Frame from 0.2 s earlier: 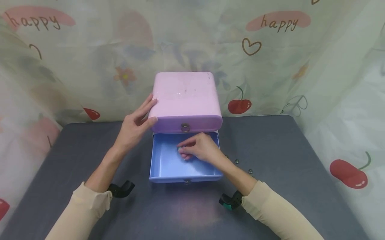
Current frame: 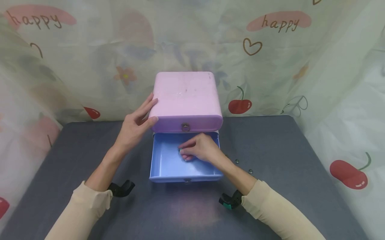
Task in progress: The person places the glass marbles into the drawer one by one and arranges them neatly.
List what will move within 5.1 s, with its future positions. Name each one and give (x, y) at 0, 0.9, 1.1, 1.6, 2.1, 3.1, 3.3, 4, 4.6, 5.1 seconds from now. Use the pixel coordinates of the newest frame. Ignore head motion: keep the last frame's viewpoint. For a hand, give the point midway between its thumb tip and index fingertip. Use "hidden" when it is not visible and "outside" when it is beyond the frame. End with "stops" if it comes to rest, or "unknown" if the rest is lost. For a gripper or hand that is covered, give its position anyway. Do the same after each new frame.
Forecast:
green glass marble: (180, 150) (167, 172) hidden hidden hidden hidden hidden hidden hidden hidden
right hand: (180, 150) (180, 146) (182, 143) (197, 144) (216, 145) (242, 155) (245, 157) (249, 162) (248, 167) (247, 168)

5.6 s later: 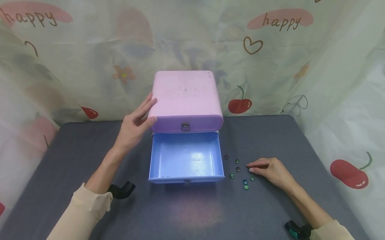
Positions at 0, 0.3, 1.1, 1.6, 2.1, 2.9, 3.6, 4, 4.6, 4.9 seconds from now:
dark green glass marble: (249, 169) (249, 166) (243, 158) (235, 153) (224, 146) (204, 141) (181, 141) (175, 149) stops
right hand: (246, 167) (247, 164) (241, 157) (233, 152) (224, 145) (204, 141) (183, 141) (177, 148) stops

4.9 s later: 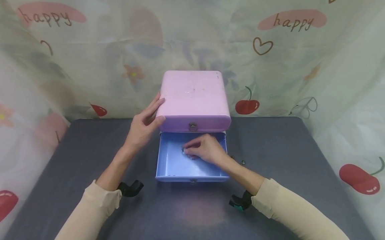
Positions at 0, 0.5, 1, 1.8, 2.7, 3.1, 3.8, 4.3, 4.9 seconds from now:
right hand: (184, 149) (183, 147) (190, 144) (219, 142) (244, 154) (252, 160) (257, 169) (258, 175) (255, 177)

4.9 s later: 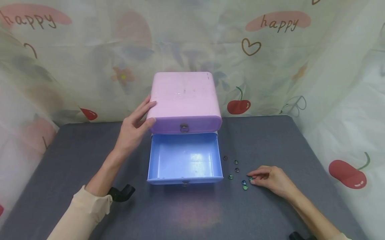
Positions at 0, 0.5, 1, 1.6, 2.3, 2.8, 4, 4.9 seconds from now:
green glass marble: (251, 178) (250, 175) (248, 169) (239, 157) (222, 150) (214, 145) (188, 145) (178, 149)
right hand: (247, 176) (247, 173) (245, 166) (237, 156) (221, 150) (214, 144) (189, 145) (180, 148)

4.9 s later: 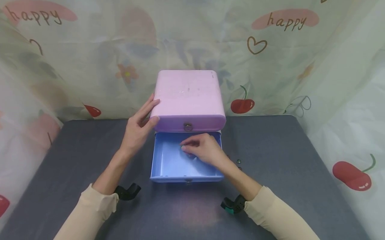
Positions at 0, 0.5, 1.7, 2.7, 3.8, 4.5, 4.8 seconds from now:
right hand: (183, 147) (184, 149) (186, 146) (215, 147) (243, 164) (247, 177) (248, 179)

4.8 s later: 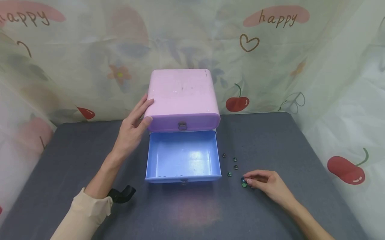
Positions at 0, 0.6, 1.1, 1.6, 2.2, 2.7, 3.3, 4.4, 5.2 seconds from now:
bright green glass marble: (244, 185) (244, 185) (244, 187) (242, 185) (241, 177) (235, 168) (225, 159) (202, 153) (182, 150)
right hand: (244, 177) (243, 181) (241, 184) (240, 182) (239, 174) (234, 166) (225, 157) (203, 152) (183, 150)

